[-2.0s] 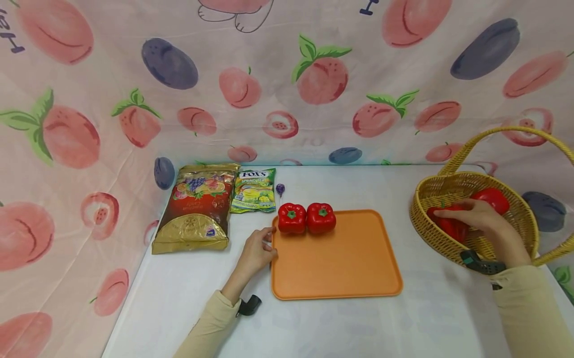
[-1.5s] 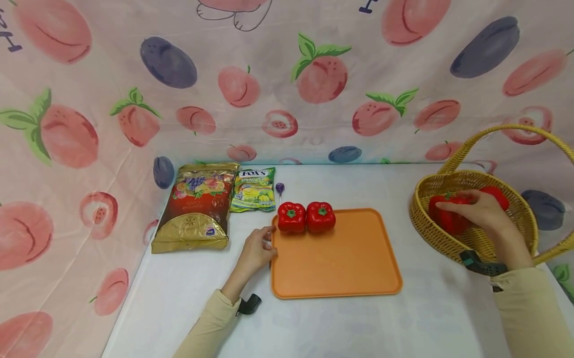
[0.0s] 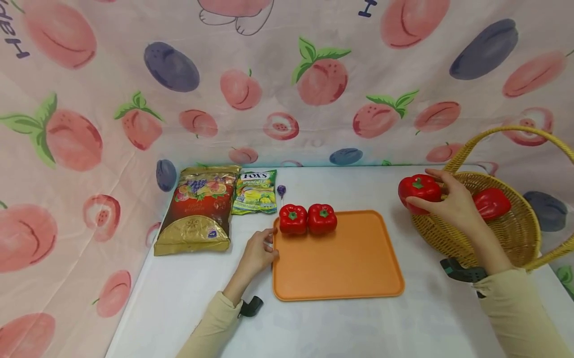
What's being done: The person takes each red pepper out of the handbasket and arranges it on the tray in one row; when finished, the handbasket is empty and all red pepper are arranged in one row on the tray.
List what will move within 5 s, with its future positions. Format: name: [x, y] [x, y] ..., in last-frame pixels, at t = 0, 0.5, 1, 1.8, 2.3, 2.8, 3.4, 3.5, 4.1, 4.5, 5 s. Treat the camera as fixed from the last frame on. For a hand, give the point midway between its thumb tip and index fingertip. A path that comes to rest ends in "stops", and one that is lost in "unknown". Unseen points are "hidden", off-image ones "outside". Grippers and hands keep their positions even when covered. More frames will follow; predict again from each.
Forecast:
red bell pepper: [420, 193] [394, 199] [381, 203] [362, 210] [356, 213] [354, 213] [352, 215] stops
right hand: [419, 183] [393, 190] [380, 196] [360, 204] [354, 207] [350, 208] stops

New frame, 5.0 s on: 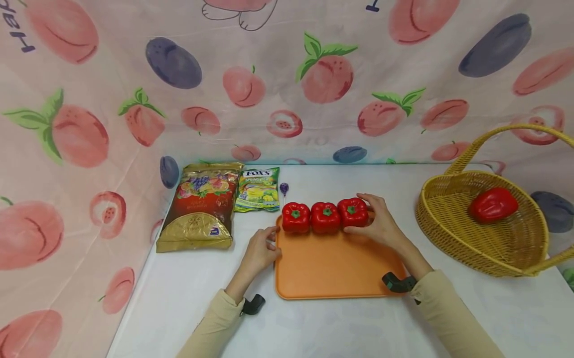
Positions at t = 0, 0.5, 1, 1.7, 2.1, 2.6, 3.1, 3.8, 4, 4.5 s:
red bell pepper: [493, 204] [493, 204] [493, 204] [493, 204] [493, 204] [493, 204] [493, 204] [493, 204] [493, 204] [474, 203]
right hand: [353, 210] [356, 208] [362, 205] [383, 191] [400, 183] [425, 179] [445, 176] [460, 176] [466, 175] [471, 173]

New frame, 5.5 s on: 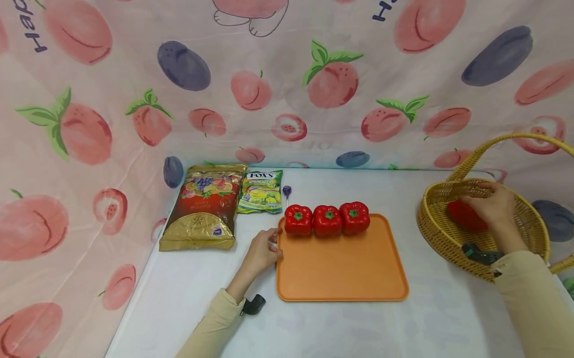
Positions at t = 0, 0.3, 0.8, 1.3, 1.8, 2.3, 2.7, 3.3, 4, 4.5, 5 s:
red bell pepper: [467, 214] [464, 214] [462, 215] [458, 213] [458, 205] [452, 195] [435, 192] [411, 197] [393, 210] [388, 214] [384, 217]
right hand: [470, 189] [464, 194] [462, 201] [460, 199] [461, 191] [456, 181] [440, 181] [415, 187] [393, 207] [387, 214] [383, 216]

